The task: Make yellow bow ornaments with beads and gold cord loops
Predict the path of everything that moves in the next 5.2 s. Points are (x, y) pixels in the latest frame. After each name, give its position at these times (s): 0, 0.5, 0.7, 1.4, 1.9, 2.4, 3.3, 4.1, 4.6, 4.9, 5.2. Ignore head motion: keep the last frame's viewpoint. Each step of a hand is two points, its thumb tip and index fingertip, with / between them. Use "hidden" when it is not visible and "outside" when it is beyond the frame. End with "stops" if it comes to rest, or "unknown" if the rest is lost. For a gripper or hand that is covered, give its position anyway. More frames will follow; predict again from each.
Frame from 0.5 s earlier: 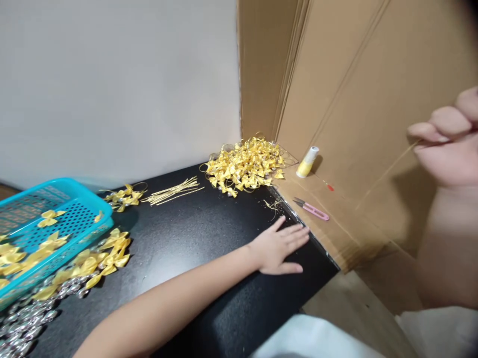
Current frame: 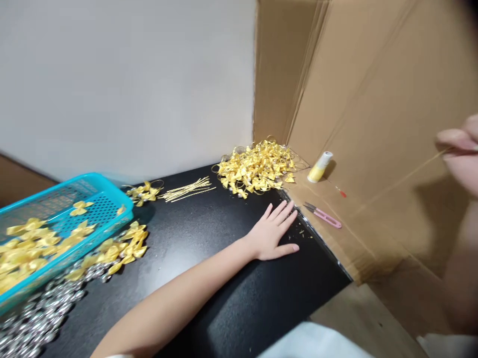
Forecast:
yellow ribbon bow: hidden hidden hidden hidden hidden hidden (141, 268) (195, 227) (197, 232) stops
thin gold cord: hidden hidden (245, 253) (242, 246) (151, 268) (157, 272) (188, 270) (202, 262) stops
sewing needle: hidden hidden (178, 241) hidden hidden (140, 267) hidden hidden (204, 233) (202, 235) hidden
left hand: (299, 249)/(296, 211) (139, 257)/(138, 248) (132, 263)/(132, 254) (187, 251)/(191, 258) (2, 241)/outside (139, 261)/(141, 265) (138, 276)/(138, 281) (197, 228)/(187, 231) (199, 238)/(197, 228) stops

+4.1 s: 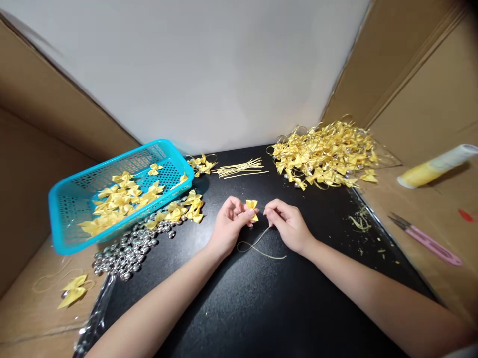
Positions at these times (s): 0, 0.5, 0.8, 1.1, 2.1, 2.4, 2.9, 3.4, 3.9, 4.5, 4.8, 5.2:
yellow ribbon bow: (252, 210) (252, 215) (252, 216) (252, 218) (253, 219) (254, 221) (253, 224) (253, 225) (254, 224) (254, 222) (256, 223) (255, 219)
left hand: (255, 211)/(241, 211) (254, 222)/(251, 210) (254, 224)/(251, 211) (254, 226)/(252, 212) (255, 228)/(253, 213) (256, 229)/(254, 214) (252, 225)/(255, 216) (254, 226)/(254, 217) (255, 226)/(255, 218) (255, 223)/(255, 216) stops
right hand: (266, 210)/(267, 220) (262, 218)/(261, 227) (261, 219)/(259, 228) (261, 219)/(259, 228) (261, 220)/(260, 229) (260, 220)/(257, 230) (260, 221)/(255, 229) (259, 222)/(255, 230) (259, 223)/(256, 232) (260, 221)/(255, 227) (261, 221)/(257, 228) (264, 219)/(259, 219)

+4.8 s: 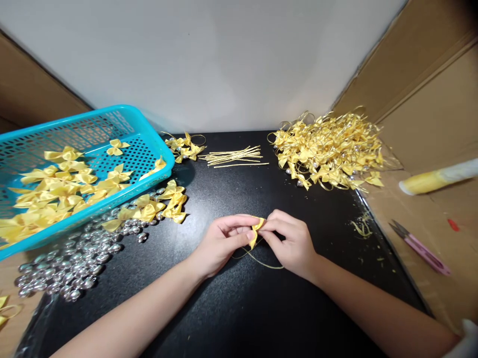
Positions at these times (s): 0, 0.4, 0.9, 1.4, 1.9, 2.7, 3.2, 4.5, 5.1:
yellow ribbon bow: (255, 232) (255, 226) (255, 227) (253, 229) hidden (239, 107) (234, 111) (233, 109) (244, 102)
thin gold cord: (256, 260) (257, 261) (260, 263) (262, 273) hidden (246, 198) (253, 195) (252, 196) (257, 196)
left hand: (257, 237)/(257, 223) (256, 232)/(256, 218) (258, 235)/(261, 221) (259, 234)/(265, 216) unknown
right hand: (261, 229)/(256, 237) (264, 226)/(260, 227) stops

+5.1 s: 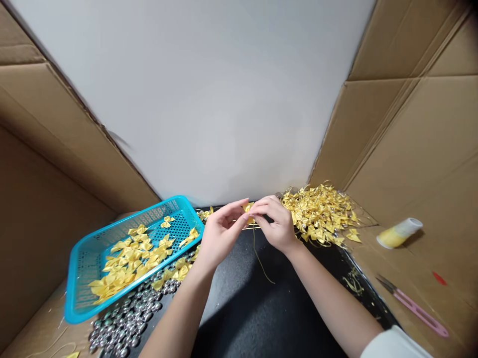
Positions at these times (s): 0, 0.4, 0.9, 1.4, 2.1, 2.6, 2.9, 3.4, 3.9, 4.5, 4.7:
yellow ribbon bow: (249, 211) (248, 216) (247, 226) (253, 243) (263, 253) (268, 248) (268, 247) (268, 244) stops
thin gold cord: (257, 256) (257, 255) (276, 207) (271, 224) (267, 233) hidden hidden hidden hidden hidden hidden
silver bell bead: hidden hidden hidden hidden hidden (228, 252) (241, 240) (242, 237) (241, 224) (244, 226) (243, 228)
sewing needle: hidden hidden (335, 190) hidden hidden hidden (249, 241) (250, 240) hidden hidden hidden
left hand: (251, 216)/(250, 203) (251, 218)/(249, 213) (248, 225)/(250, 222) (250, 241)/(256, 237) (176, 305)/(180, 298) (227, 256)/(229, 250) (242, 243)/(242, 238) (246, 242)/(242, 236) (244, 227)/(241, 224) (243, 228)/(240, 226) (245, 229)/(239, 234)
right hand: (252, 214)/(249, 218) (252, 215)/(247, 221) (314, 187)/(313, 191) (291, 193)/(295, 194) (265, 216)/(267, 215) (249, 246)/(246, 255) (257, 243)/(253, 252) (257, 242)/(256, 251) (254, 228)/(251, 236) (254, 223)/(263, 243) (253, 227)/(262, 246)

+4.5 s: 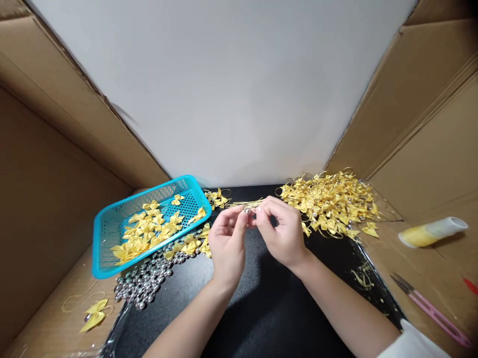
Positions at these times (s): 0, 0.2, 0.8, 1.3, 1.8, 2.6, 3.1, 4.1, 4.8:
right hand: (259, 209)/(267, 231) (258, 213)/(266, 234) (257, 213)/(263, 233) (255, 214)/(255, 232) (250, 214)/(252, 226) (257, 215)/(250, 215) (254, 218)/(246, 216) (255, 220)/(248, 218) (255, 220)/(248, 220)

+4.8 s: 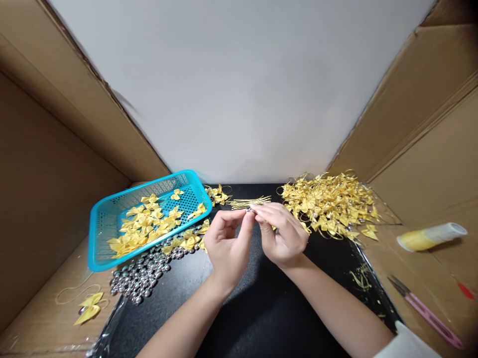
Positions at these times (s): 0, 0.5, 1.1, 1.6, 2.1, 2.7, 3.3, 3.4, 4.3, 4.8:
right hand: (261, 218)/(254, 217) (260, 218)/(254, 215) (259, 216)/(252, 212) (263, 217)/(258, 213) (260, 216)/(254, 215) (258, 217)/(252, 213) (263, 221)/(254, 219) (262, 221)/(254, 225) (263, 224)/(254, 227) (278, 199)/(271, 215)

